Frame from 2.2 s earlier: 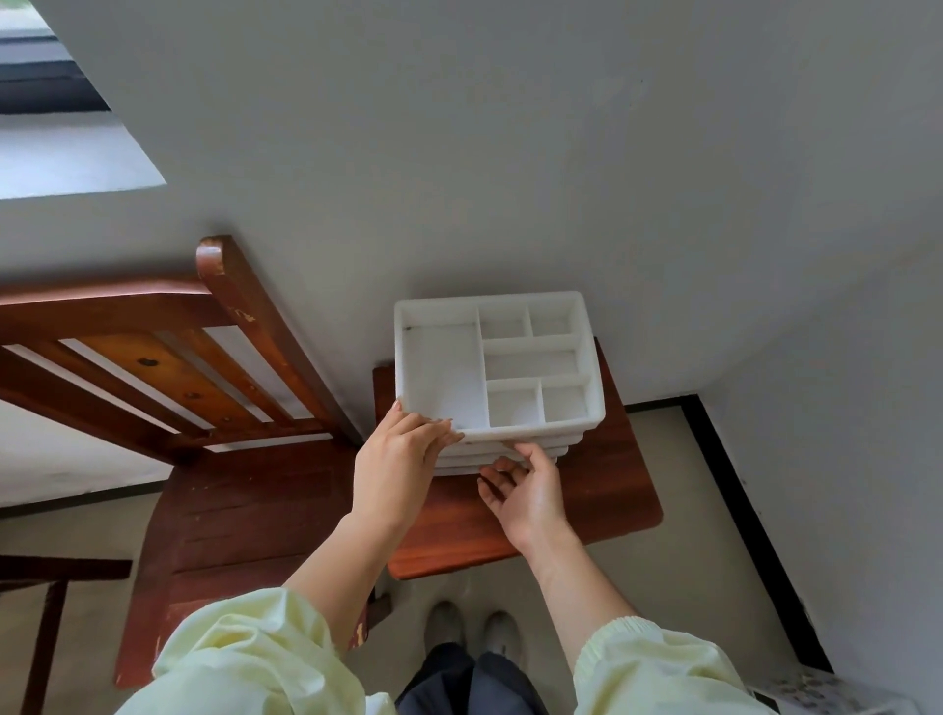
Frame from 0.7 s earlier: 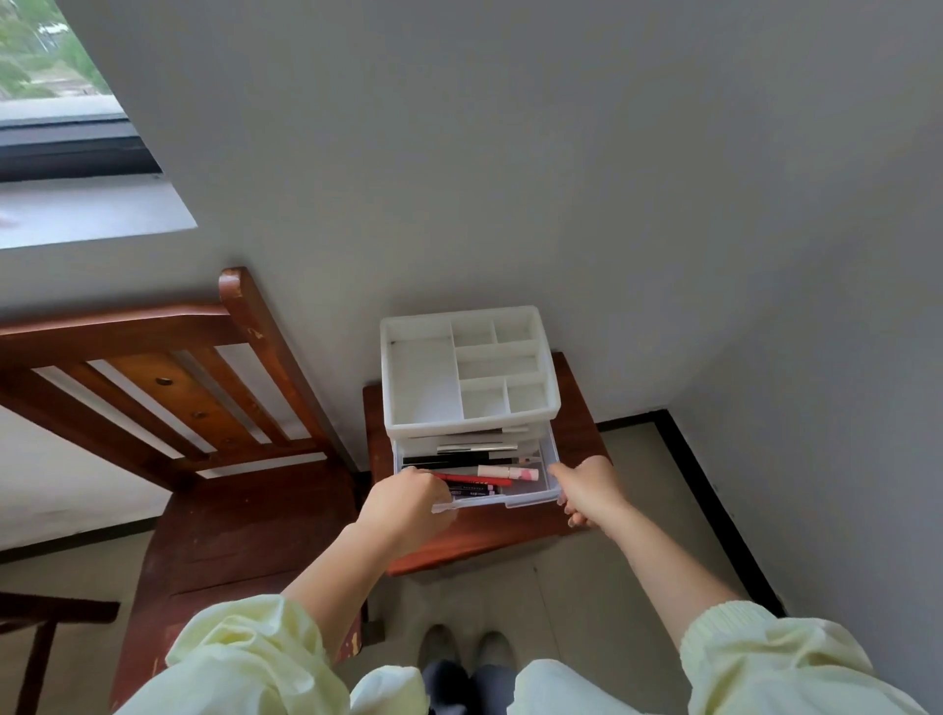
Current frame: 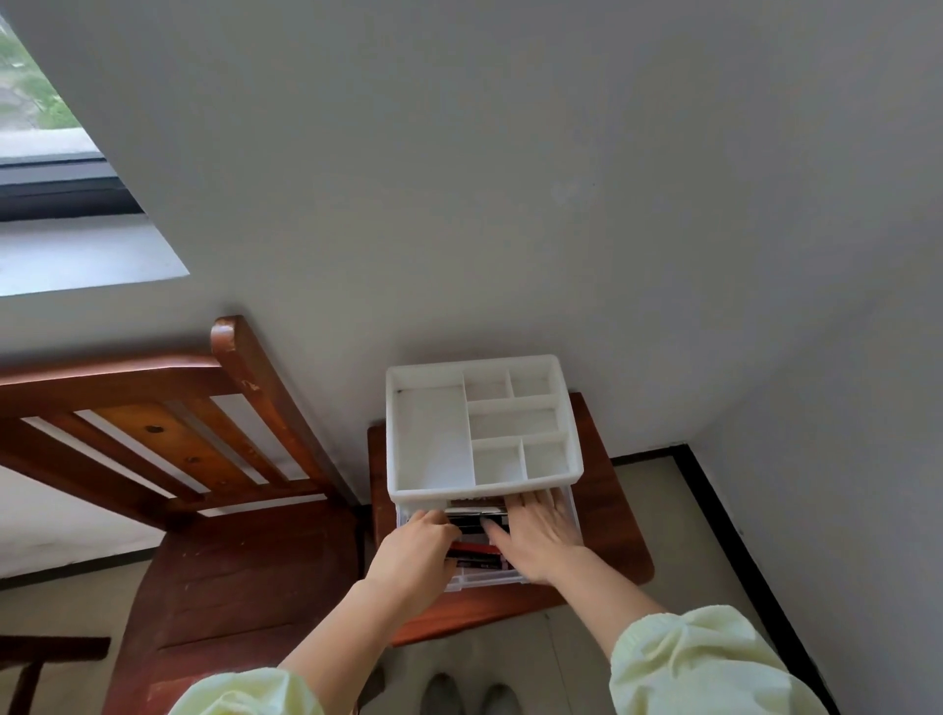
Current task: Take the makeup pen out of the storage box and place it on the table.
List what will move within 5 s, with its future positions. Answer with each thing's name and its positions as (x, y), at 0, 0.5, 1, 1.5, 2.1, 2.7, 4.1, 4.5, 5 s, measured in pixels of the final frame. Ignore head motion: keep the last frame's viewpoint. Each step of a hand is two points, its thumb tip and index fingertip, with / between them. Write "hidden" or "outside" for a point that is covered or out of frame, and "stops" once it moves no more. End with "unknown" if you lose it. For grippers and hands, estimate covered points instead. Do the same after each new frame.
red makeup pencil: (474, 548) (474, 548) (474, 548) (474, 548) (474, 548) (474, 548) (423, 573) (433, 570) (429, 577)
pink makeup tube: (509, 538) (508, 537) (508, 535) (510, 529) hidden hidden hidden hidden (529, 563)
shiny silver makeup pen: (474, 512) (474, 512) (477, 510) (487, 506) (483, 512) (490, 516) (470, 516) (466, 515) (504, 521)
left hand: (447, 545)/(465, 518) (447, 547)/(464, 525) (447, 549)/(455, 527) (455, 553)/(466, 510) (450, 541)/(449, 540) (442, 527)/(457, 516) (364, 541)/(385, 521) (372, 552)/(392, 524) (372, 566)/(376, 548)
right hand: (486, 513)/(501, 465) (485, 523)/(496, 475) (507, 536)/(498, 491) (515, 525)/(517, 505) (543, 570)/(525, 544) (530, 532)/(533, 521) (514, 535)/(505, 506) (493, 521)/(488, 505) (534, 519)/(527, 506)

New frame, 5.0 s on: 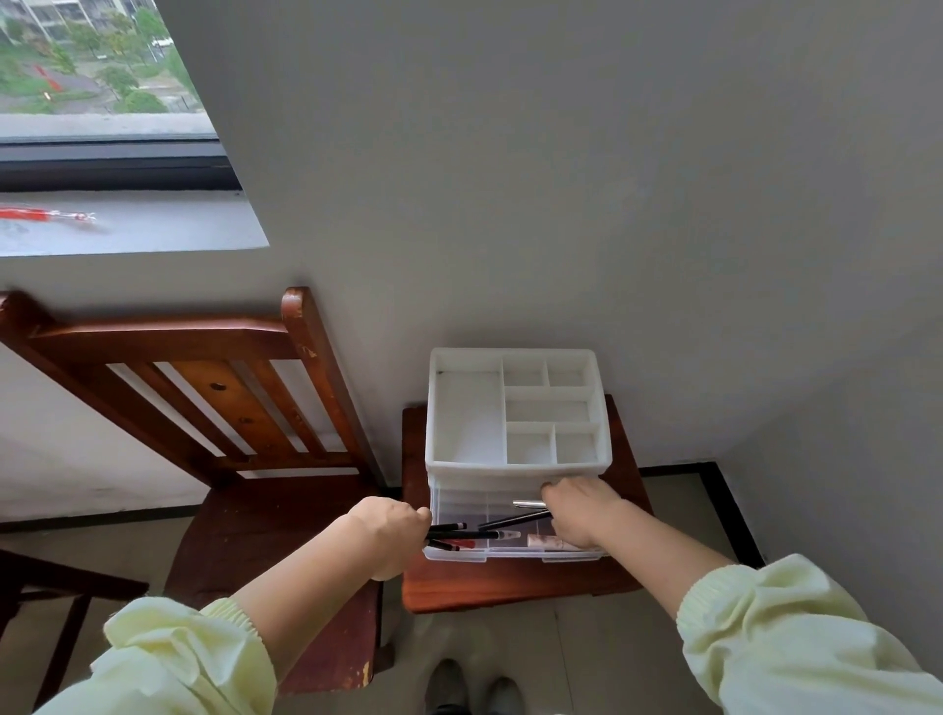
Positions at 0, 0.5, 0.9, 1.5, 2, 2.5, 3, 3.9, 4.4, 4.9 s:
clear plastic drawer: (510, 528) (510, 528) (510, 528) (510, 528) (510, 528) (510, 528) (510, 528) (510, 528) (516, 514) (532, 503)
sharpened black makeup pencil: (464, 535) (472, 534) (470, 533) (481, 536) (429, 517) (428, 483) (458, 501) (449, 507) (485, 500) (513, 475)
red makeup pencil: (458, 544) (465, 543) (465, 541) (444, 534) (425, 529) (446, 501) (482, 513) (464, 525) (509, 513) (550, 477)
thin black eyeliner pen: hidden hidden hidden hidden (415, 540) (445, 507) (483, 515) (465, 518) (492, 515) (524, 485)
thick black makeup pen: hidden hidden hidden hidden (485, 534) (511, 529) (537, 525) (547, 531) (564, 501) (593, 474)
shiny silver makeup pen: (532, 503) (561, 508) (495, 520) (499, 521) (484, 524) (493, 526) (529, 519) (544, 524) (566, 514) (596, 487)
left hand: (405, 529)/(409, 515) (407, 525)/(420, 511) (399, 525)/(421, 513) (442, 521)/(442, 509) (406, 522)/(387, 516) (436, 500)/(415, 534) (467, 514)/(465, 553) (457, 531)/(451, 557) (481, 526)/(476, 538) (512, 494)/(499, 512)
right hand: (560, 505)/(554, 493) (606, 499)/(587, 480) (543, 512)/(518, 485) (529, 517)/(521, 506) (512, 532)/(514, 519) (514, 519)/(522, 507) (547, 535)/(562, 518) (562, 546)/(577, 543) (574, 528)/(585, 513) (597, 503)/(611, 505)

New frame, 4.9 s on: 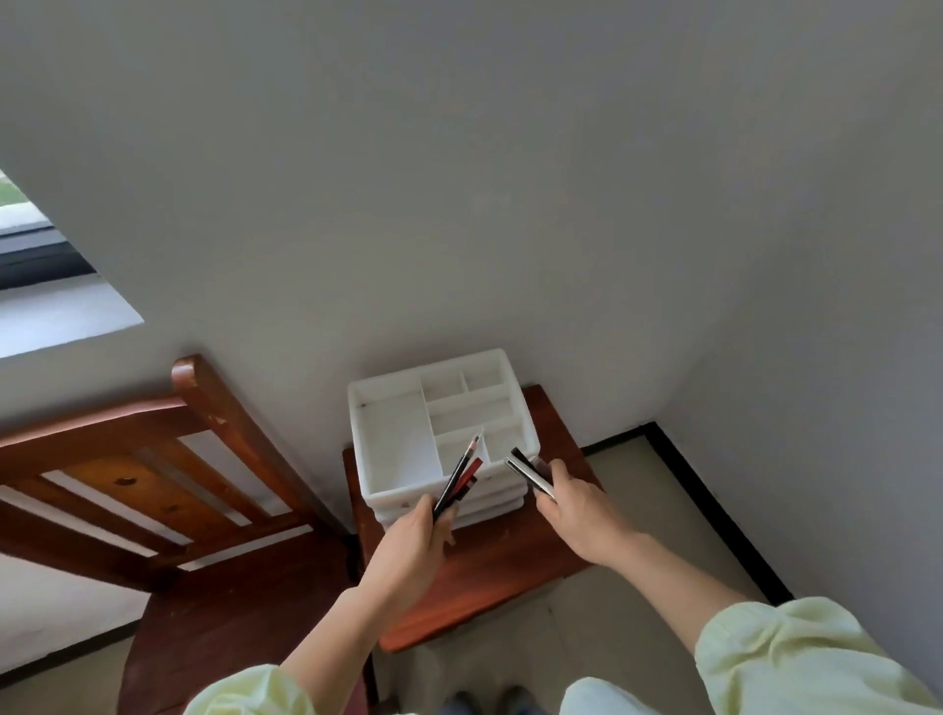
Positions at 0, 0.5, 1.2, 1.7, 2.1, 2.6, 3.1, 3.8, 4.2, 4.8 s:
sharpened black makeup pencil: (452, 484) (642, 509) hidden hidden hidden hidden hidden hidden hidden hidden
red makeup pencil: (466, 476) (660, 518) hidden hidden hidden hidden hidden hidden hidden hidden
thin black eyeliner pen: (464, 491) (659, 534) hidden hidden hidden hidden hidden hidden hidden hidden
thick black makeup pen: (528, 463) (710, 592) hidden hidden hidden hidden hidden hidden hidden hidden
shiny silver makeup pen: (532, 475) (725, 604) hidden hidden hidden hidden hidden hidden hidden hidden
left hand: (454, 503)/(447, 523) (644, 541)/(622, 571) unknown
right hand: (535, 489)/(549, 488) (693, 612)/(692, 626) unknown

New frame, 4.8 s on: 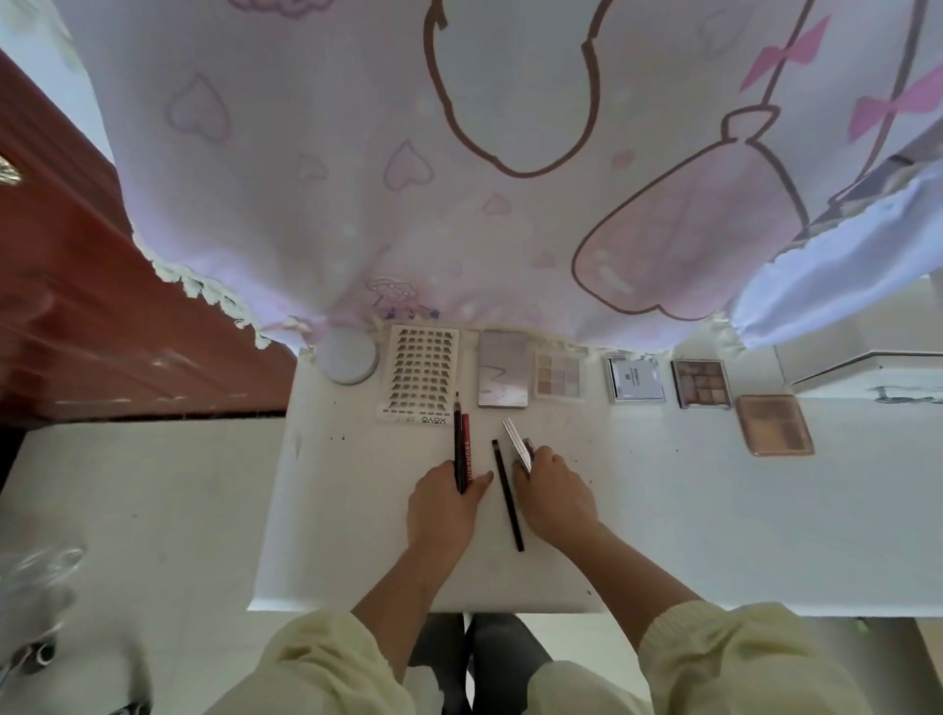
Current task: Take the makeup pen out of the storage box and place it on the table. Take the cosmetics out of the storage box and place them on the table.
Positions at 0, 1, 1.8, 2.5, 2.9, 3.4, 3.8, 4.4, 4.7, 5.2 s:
sharpened black makeup pencil: (460, 454) (416, 478) (370, 480) (380, 490) (380, 490) (380, 490) (380, 490) hidden hidden hidden
red makeup pencil: (467, 450) (438, 477) (438, 477) (461, 470) (469, 487) (469, 487) (469, 487) hidden hidden hidden
slim black makeup pencil: hidden (422, 510) (428, 504) (428, 459) (431, 460) (450, 526) (450, 526) hidden hidden hidden
thick black makeup pen: hidden (551, 443) (561, 479) (561, 479) (561, 479) (561, 479) (561, 479) hidden hidden hidden
brown and silver makeup pen: hidden hidden (590, 544) (601, 518) (601, 518) (601, 518) (601, 518) hidden hidden hidden
shiny silver makeup pen: (519, 445) (548, 460) (583, 464) (629, 481) (627, 489) (667, 596) hidden hidden hidden hidden
left hand: (490, 468)/(471, 489) (432, 490)/(405, 493) (391, 488)/(365, 497) (465, 474)/(449, 482) (460, 477)/(440, 491) (329, 706)/(315, 700) outside unknown
right hand: (519, 456)/(534, 466) (550, 468)/(566, 488) (588, 467)/(601, 490) (625, 495)/(636, 506) (615, 489)/(635, 485) (451, 654)/(459, 592) outside unknown

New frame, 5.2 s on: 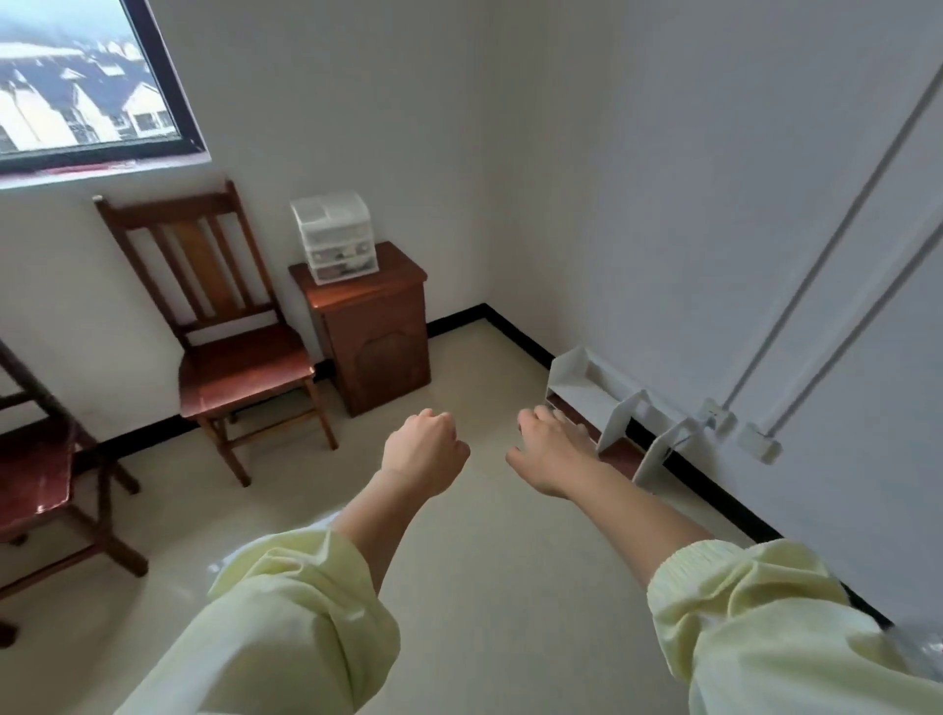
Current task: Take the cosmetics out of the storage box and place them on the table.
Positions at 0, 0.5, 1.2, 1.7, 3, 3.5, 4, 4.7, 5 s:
clear plastic cosmetics drawer: (345, 271) (345, 271) (345, 271) (345, 271) (340, 255) (341, 254) (340, 248) (338, 234) (338, 234)
left hand: (456, 432)/(446, 432) (383, 294)/(378, 292) (351, 232)/(348, 235) (305, 216)/(308, 231) (301, 217)/(301, 233) (307, 250)/(304, 263) (314, 258)/(309, 267) (328, 257)/(323, 255) (331, 259)/(325, 254)
right hand: (513, 439)/(522, 426) (417, 301)/(424, 297) (378, 229)/(382, 232) (343, 236)/(345, 242) (342, 247)/(338, 246) (356, 242)/(357, 249) (360, 249)/(358, 253) (345, 251)/(350, 247) (345, 252)/(350, 249)

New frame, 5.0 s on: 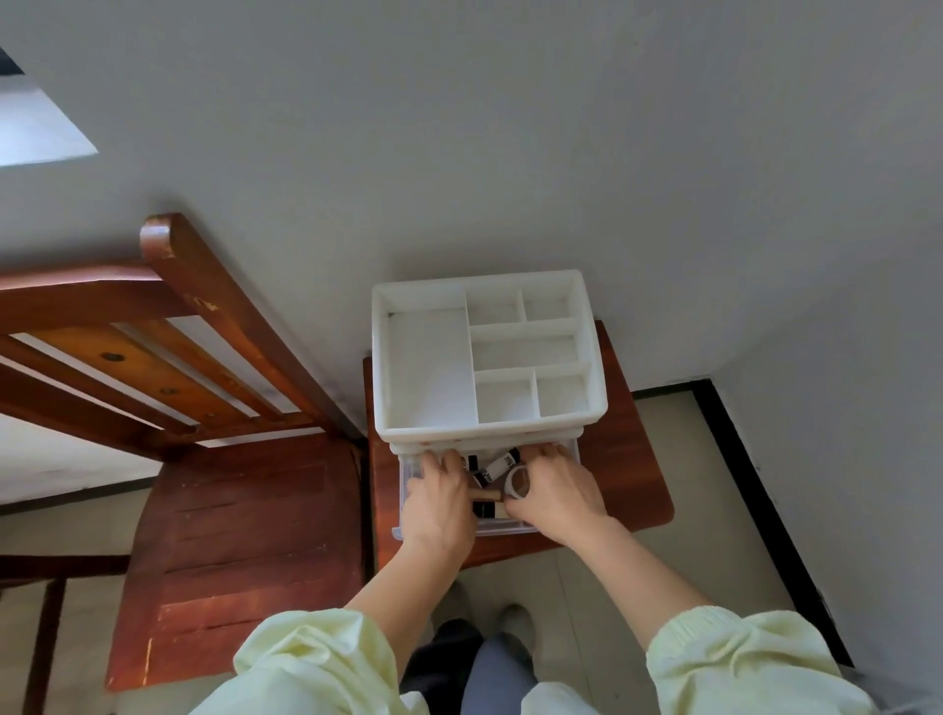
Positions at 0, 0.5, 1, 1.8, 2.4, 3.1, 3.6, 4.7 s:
small round white jar: (517, 482) (577, 484) hidden hidden (625, 559) outside hidden hidden
beige bottle with black cap: (489, 510) (489, 510) (490, 514) (511, 494) (594, 510) outside hidden hidden
small clear pink cosmetic case: hidden hidden (435, 489) (441, 531) (447, 566) outside hidden hidden
slim peach concealer tube: (486, 495) (486, 495) (486, 495) (483, 500) (513, 487) outside hidden hidden
left hand: (460, 496)/(448, 457) (436, 500)/(439, 455) (437, 480)/(439, 453) (470, 495)/(465, 485) (507, 500)/(468, 532) outside unknown
right hand: (501, 493)/(518, 456) (565, 451)/(547, 461) (510, 500)/(504, 494) (539, 485)/(528, 476) (566, 506)/(575, 512) outside unknown

